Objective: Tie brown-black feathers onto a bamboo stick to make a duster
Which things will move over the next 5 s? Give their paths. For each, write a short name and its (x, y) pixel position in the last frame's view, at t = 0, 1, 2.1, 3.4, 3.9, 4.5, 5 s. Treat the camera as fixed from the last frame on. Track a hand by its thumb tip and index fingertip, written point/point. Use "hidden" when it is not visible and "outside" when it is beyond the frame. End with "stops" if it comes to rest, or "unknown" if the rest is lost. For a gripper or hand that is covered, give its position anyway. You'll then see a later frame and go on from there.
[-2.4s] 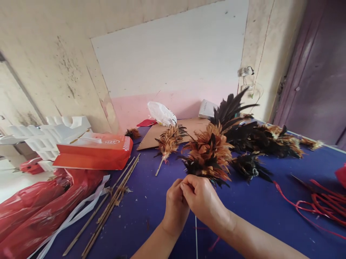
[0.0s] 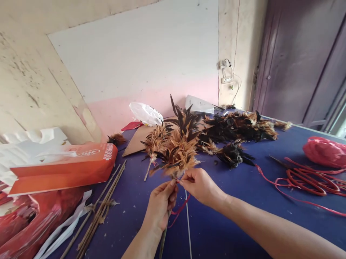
brown-black feather duster on bamboo stick: (180, 153) (161, 149) (174, 149) (188, 146) (179, 151) (184, 146) (182, 150)
red binding string: (181, 207) (194, 180) (212, 213) (227, 200) (163, 193) (155, 183) hidden
small brown feather tuft: (209, 147) (189, 150) (180, 166) hidden hidden hidden hidden
left hand: (177, 180)/(176, 189) (164, 176)/(164, 180) (172, 178)/(176, 184) (176, 185)/(181, 188) (169, 184)/(168, 195) (173, 185)/(175, 189) (173, 181)/(176, 187)
right hand: (181, 181)/(183, 189) (196, 159)/(198, 162) (173, 180)/(173, 177) (176, 183)/(175, 189) (168, 195)/(170, 208) (184, 192)/(180, 198) (180, 177)/(180, 181)

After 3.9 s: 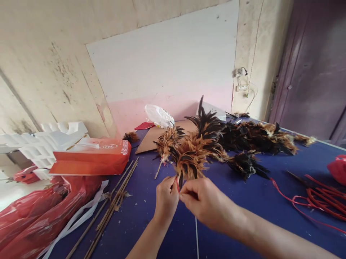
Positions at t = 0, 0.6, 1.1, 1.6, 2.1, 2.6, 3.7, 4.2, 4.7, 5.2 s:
brown-black feather duster on bamboo stick: (192, 153) (197, 149) (195, 152) (194, 154) (199, 150) (204, 142) (186, 152) (186, 154) (180, 153) (172, 152)
red binding string: (178, 189) (168, 180) hidden hidden hidden hidden (190, 183) (190, 183) (192, 181) (202, 183)
left hand: (180, 183)/(179, 193) (185, 184)/(187, 188) (185, 181)/(187, 187) (188, 182)/(189, 191) (187, 182)/(190, 185) (191, 183)/(191, 178) (187, 179)/(187, 186) (186, 179)/(184, 185) (179, 178)/(180, 182) (172, 176)/(175, 177)
right hand: (182, 191)/(184, 203) (195, 192)/(190, 197) (192, 177)/(192, 181) (190, 185)/(195, 185) (189, 178)/(196, 184) (190, 176)/(192, 180) (194, 183)/(197, 182) (194, 182)/(194, 175) (203, 184)/(201, 187) (225, 156)/(224, 156)

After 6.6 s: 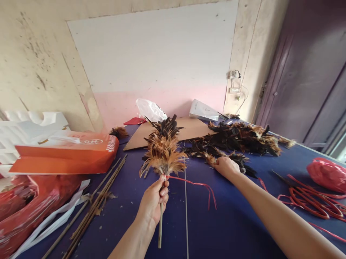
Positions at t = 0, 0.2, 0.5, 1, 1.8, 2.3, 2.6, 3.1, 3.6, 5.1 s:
brown-black feather duster on bamboo stick: (164, 153) (165, 153) (168, 151) (171, 153) (169, 151) (189, 149) (199, 150) (174, 147) (202, 149) (166, 144)
red binding string: (197, 183) (198, 184) (201, 186) (212, 198) (175, 183) (159, 185) (149, 186) (129, 187) hidden (182, 179)
small brown feather tuft: (211, 160) (211, 160) (199, 153) (177, 169) hidden hidden hidden hidden hidden hidden
left hand: (164, 177)/(167, 179) (165, 176)/(169, 178) (170, 176)/(171, 181) (175, 178)/(175, 186) (172, 177)/(172, 187) (179, 183)/(183, 188) (185, 189)/(189, 193) (171, 176)/(172, 187) (185, 190)/(188, 194) (167, 174)/(166, 178)
right hand: (211, 163)/(217, 168) (213, 163)/(218, 168) (202, 162)/(202, 167) (177, 180)/(179, 185) (177, 185)/(177, 192) (182, 184)/(181, 190) (185, 182)/(184, 187) (186, 213)/(184, 221) (184, 185)/(180, 186) (194, 177)/(195, 186)

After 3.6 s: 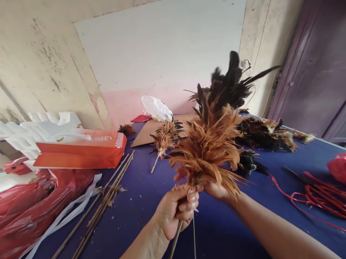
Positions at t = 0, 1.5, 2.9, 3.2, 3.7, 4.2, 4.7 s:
brown-black feather duster on bamboo stick: (208, 144) (171, 140) (180, 144) (181, 141) (180, 139) (167, 140) (168, 141)
black feather tuft: hidden (244, 159) (193, 150) (194, 149) (194, 149) (207, 148) (207, 148)
left hand: (191, 186)/(194, 190) (173, 170)/(171, 173) (178, 173)/(179, 175) (178, 172)/(179, 180) (179, 172)/(179, 178) (170, 168)/(170, 171) (171, 169)/(171, 172)
right hand: (190, 181)/(186, 182) (200, 173)/(201, 181) (188, 173)/(179, 170) (188, 176)/(179, 172) (180, 171)/(181, 175) (227, 148)/(225, 148) (249, 154)/(246, 154)

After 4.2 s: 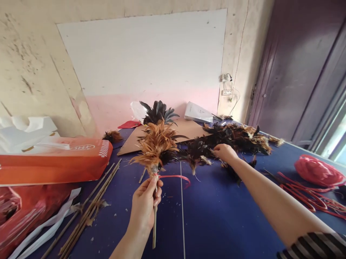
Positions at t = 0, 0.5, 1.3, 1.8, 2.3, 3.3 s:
brown-black feather duster on bamboo stick: (157, 147) (158, 149) (168, 149) (172, 148) (167, 151) (179, 145)
red binding string: (177, 176) (179, 177) (189, 192) (192, 187) hidden hidden
slim brown feather tuft: (227, 158) (228, 158) (175, 184) (177, 179) (175, 172) hidden
left hand: (159, 177)/(159, 180) (161, 177)/(161, 181) (167, 179)/(168, 186) (170, 181)/(171, 187) (165, 178)/(168, 187) (174, 185)/(175, 185)
right hand: (214, 153)/(212, 153) (234, 159)/(231, 159) (182, 176)/(179, 184) (181, 173)/(176, 179) (172, 185)/(173, 189) (176, 183)/(177, 190)

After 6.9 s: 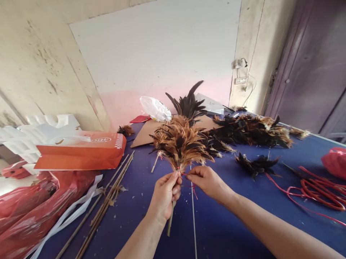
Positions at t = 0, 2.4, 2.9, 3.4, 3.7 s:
brown-black feather duster on bamboo stick: (182, 142) hidden (160, 140) (160, 140) (165, 141)
red binding string: (192, 187) hidden (182, 168) (180, 170) (184, 172)
brown-black feather tuft: hidden (220, 133) (197, 163) (196, 173) (200, 153)
right hand: (187, 176)/(187, 181) (226, 138)/(223, 138) (222, 140)/(216, 141) (191, 165)/(190, 165) (206, 149)/(204, 147)

